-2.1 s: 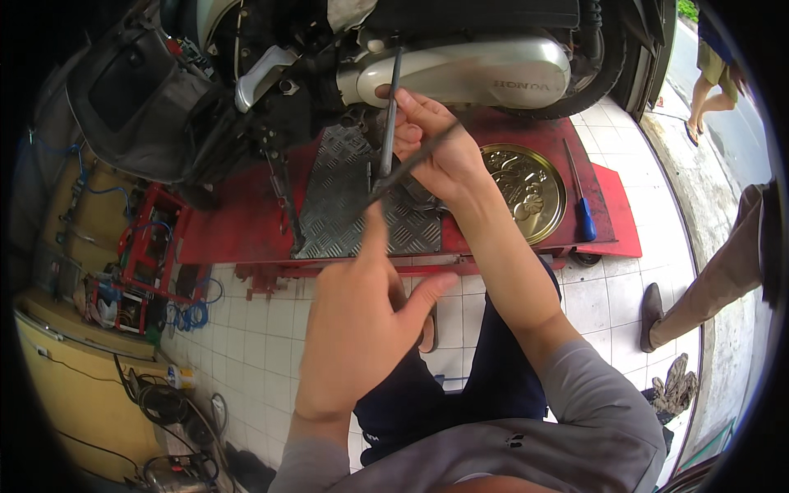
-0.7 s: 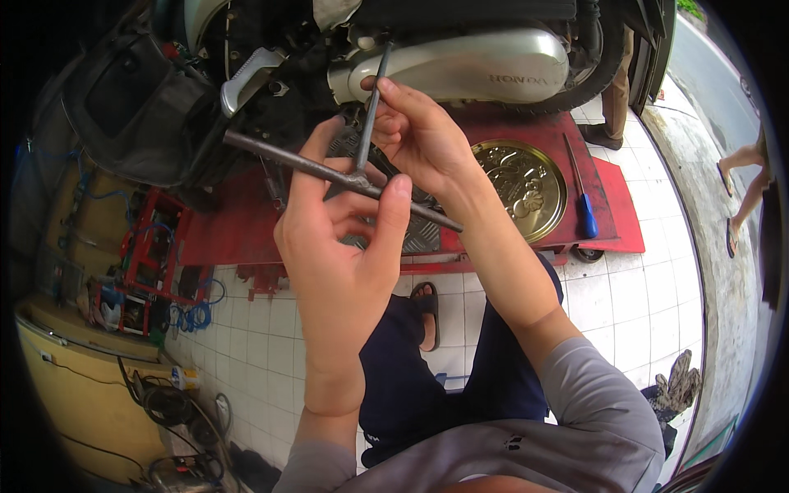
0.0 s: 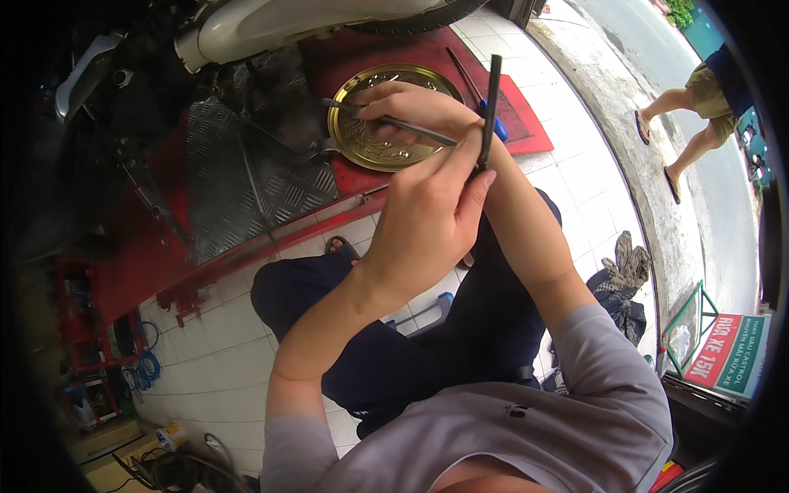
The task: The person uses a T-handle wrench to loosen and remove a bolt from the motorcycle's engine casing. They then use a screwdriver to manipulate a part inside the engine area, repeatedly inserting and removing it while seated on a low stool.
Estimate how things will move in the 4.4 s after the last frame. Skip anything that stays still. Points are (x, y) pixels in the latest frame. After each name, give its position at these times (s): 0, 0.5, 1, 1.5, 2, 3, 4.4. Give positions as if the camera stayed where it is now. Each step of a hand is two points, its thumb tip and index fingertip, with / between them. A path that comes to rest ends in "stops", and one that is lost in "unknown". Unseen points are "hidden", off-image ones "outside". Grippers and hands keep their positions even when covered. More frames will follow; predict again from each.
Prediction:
T-handle wrench with slim socket: (413, 128) (484, 102) (471, 101) (460, 104) (462, 106) (444, 93) (339, 75)
small metal bolt: hidden hidden hidden (363, 80) (365, 85) (329, 52) hidden
left hand: (486, 175)/(489, 127) (345, 85)/(347, 73) (350, 85)/(355, 76) (365, 87)/(368, 70) (369, 90)/(372, 70) (349, 68)/(353, 54) outside
right hand: (365, 118)/(354, 105) (453, 87)/(437, 86) (435, 89)/(419, 85) (439, 97)/(419, 92) (445, 99)/(423, 97) (446, 96)/(410, 79) (341, 58)/(324, 91)

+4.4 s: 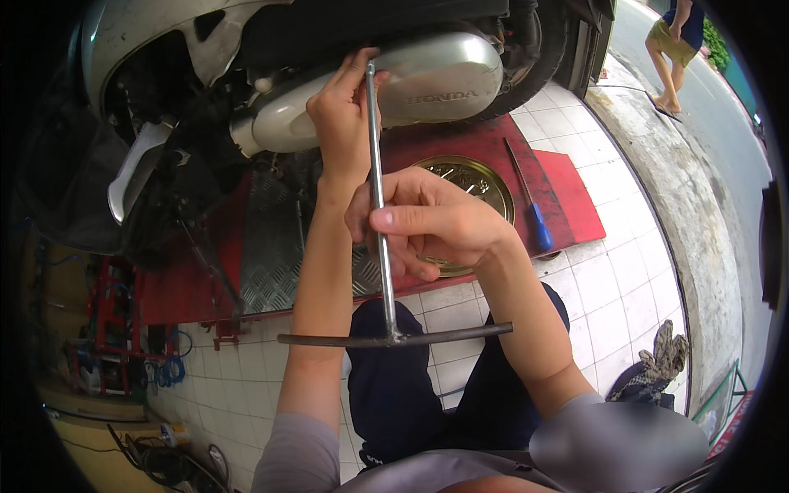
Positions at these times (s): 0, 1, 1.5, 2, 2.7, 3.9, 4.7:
T-handle wrench with slim socket: (378, 203) (347, 193) (321, 181) (383, 159) (367, 171) (356, 179) (374, 158)
left hand: (377, 76)/(376, 54) (461, 390)/(316, 224) (462, 359)/(385, 261) (419, 357)/(338, 269) (438, 354)/(360, 253) (454, 366)/(435, 277) (452, 337)/(363, 224)
right hand: (371, 210)/(358, 232) (358, 178)/(330, 199) (341, 161)/(307, 170) (393, 122)/(360, 127) (381, 122)/(350, 124) (375, 155)/(344, 164) (388, 122)/(359, 125)

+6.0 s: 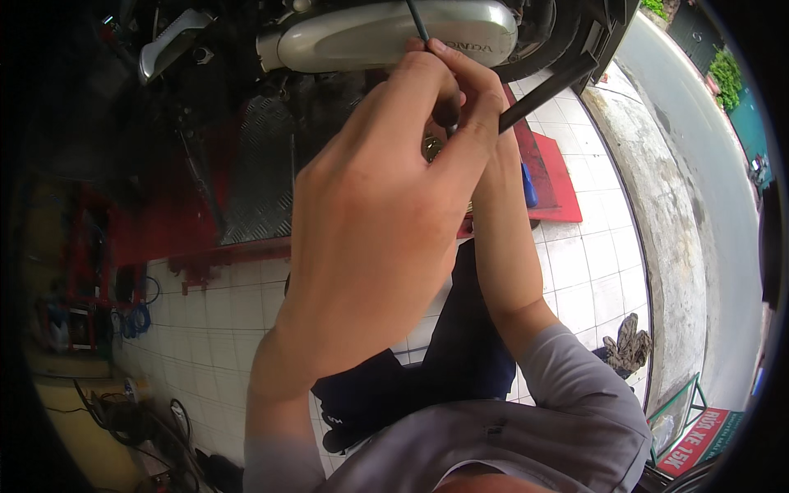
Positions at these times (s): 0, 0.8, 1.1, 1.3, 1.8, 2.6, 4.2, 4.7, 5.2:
T-handle wrench with slim socket: (429, 49) (474, 145) (448, 165) (484, 152) (541, 148) (542, 159) stops
left hand: (438, 172)/(499, 99) (487, 279)/(504, 250) (462, 246)/(477, 218) (462, 216)/(475, 190) (493, 231)/(505, 207) (489, 228)/(498, 210) unknown
right hand: (437, 39)/(416, 46) (470, 187)/(475, 202) (450, 186)/(459, 192) (477, 161)/(482, 169) (538, 162)/(536, 159) (546, 169)/(548, 172) (420, 283)/(409, 278) (670, 129)/(656, 119) (535, 161)/(547, 170)

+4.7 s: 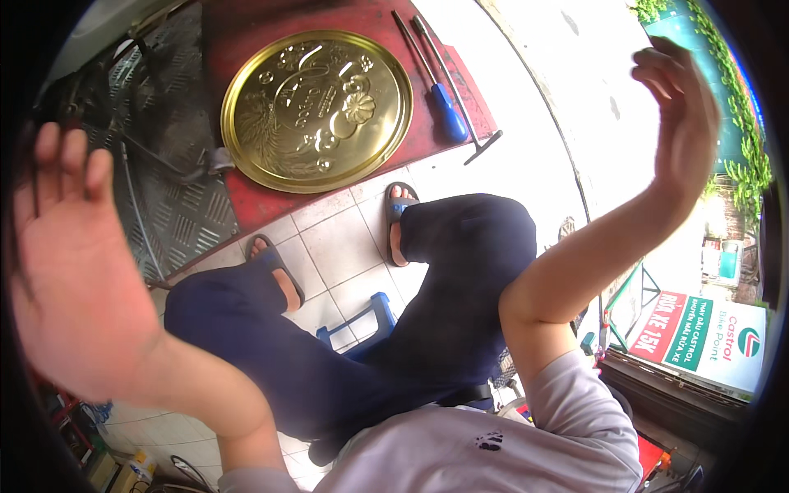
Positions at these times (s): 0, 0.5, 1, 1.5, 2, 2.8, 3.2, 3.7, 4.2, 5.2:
T-handle wrench with thicker socket: (134, 212) (134, 212) (134, 212) (134, 212) (129, 229) (94, 227) (114, 218) (91, 285) (314, 459) (135, 12)
right hand: (678, 64)/(649, 42) (444, 77)/(460, 86) (393, 69)/(413, 78) (439, 56)/(452, 66) (449, 60)/(459, 62) (438, 66)/(449, 68) (446, 47)/(447, 44) (294, 358)/(198, 291) (445, 441)/(409, 411) (324, 331)/(236, 158)

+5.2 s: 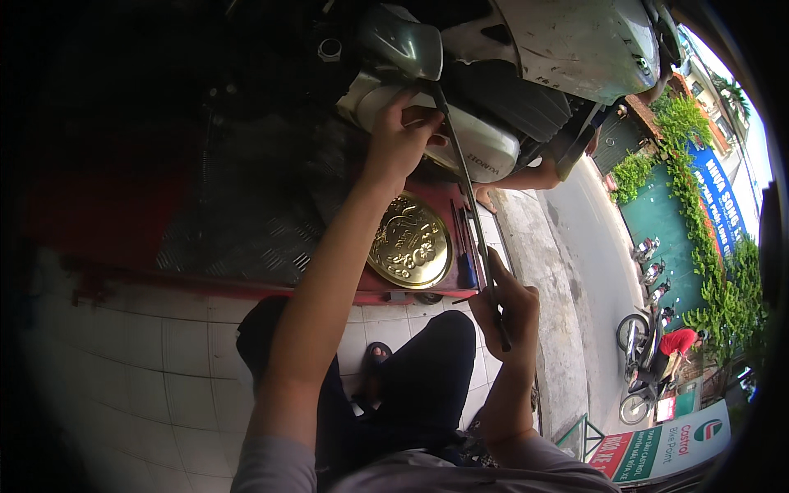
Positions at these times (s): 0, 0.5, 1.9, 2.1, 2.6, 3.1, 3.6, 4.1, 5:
T-handle wrench with thicker socket: (469, 191) (497, 166) (502, 132) (505, 133) (498, 126) (488, 154) (453, 142) (462, 151) (421, 141)
left hand: (442, 114)/(433, 88) (438, 71)/(435, 53) (454, 67)/(468, 87) (486, 89)/(485, 145) (510, 263)/(501, 218) (494, 263)/(484, 254) (518, 239)/(515, 236) (527, 301)/(555, 218) (434, 295)/(372, 226)
right hand: (476, 300)/(490, 250) (488, 240)/(507, 189) (519, 207)/(504, 147) (524, 184)/(497, 151) (536, 179)/(519, 134) (565, 260)/(556, 248) (493, 175)/(463, 151) (469, 170)/(437, 179) (459, 143)/(424, 162)

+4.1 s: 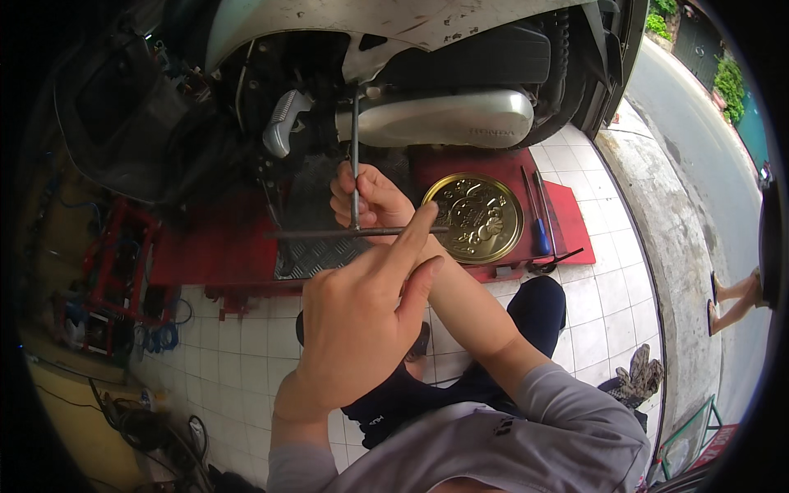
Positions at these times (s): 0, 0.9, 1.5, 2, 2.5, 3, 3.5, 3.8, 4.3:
T-handle wrench with thicker socket: (355, 166) (348, 165) (348, 168) (348, 167) (350, 168) (353, 170) (352, 161) (372, 167) (371, 165)
left hand: (429, 270)/(411, 193) (376, 270)/(318, 235) (398, 285)/(363, 236) (412, 283)/(372, 231) (429, 283)/(385, 224) (431, 272)/(366, 202) (422, 265)/(366, 210) (460, 281)/(413, 221) (440, 281)/(386, 238)
right hand: (367, 176)/(352, 191) (353, 161)/(344, 182) (359, 150)/(342, 163) (356, 144)/(340, 159) (364, 139)/(349, 154) (373, 133)/(360, 149) (379, 130)/(367, 148) stops

